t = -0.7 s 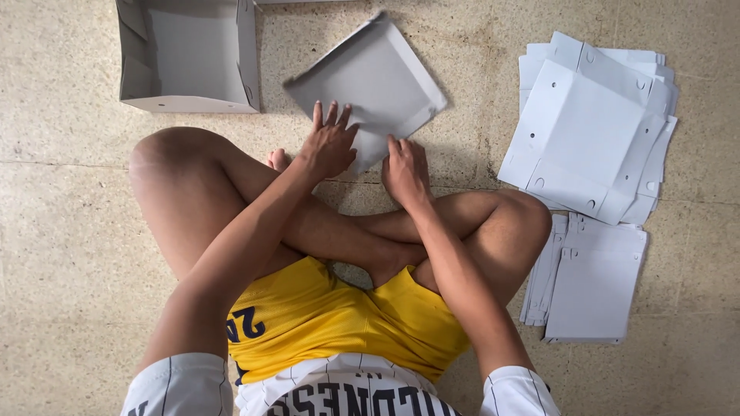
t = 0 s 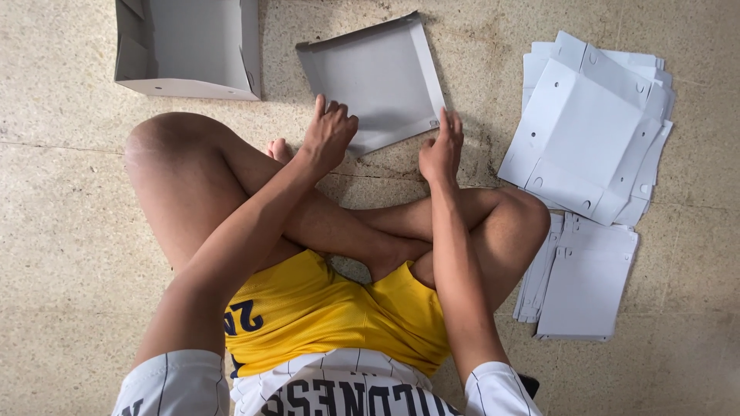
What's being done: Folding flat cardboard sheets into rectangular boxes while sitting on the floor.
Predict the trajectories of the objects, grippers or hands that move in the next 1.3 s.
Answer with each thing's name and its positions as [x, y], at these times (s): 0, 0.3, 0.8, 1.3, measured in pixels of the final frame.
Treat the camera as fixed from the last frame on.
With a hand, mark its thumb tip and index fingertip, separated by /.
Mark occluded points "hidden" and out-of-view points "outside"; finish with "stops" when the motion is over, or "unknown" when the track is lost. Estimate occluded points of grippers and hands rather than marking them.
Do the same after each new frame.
right hand: [433, 141]/[441, 111] [427, 150]/[427, 125] [433, 147]/[430, 132] [436, 141]/[430, 133]

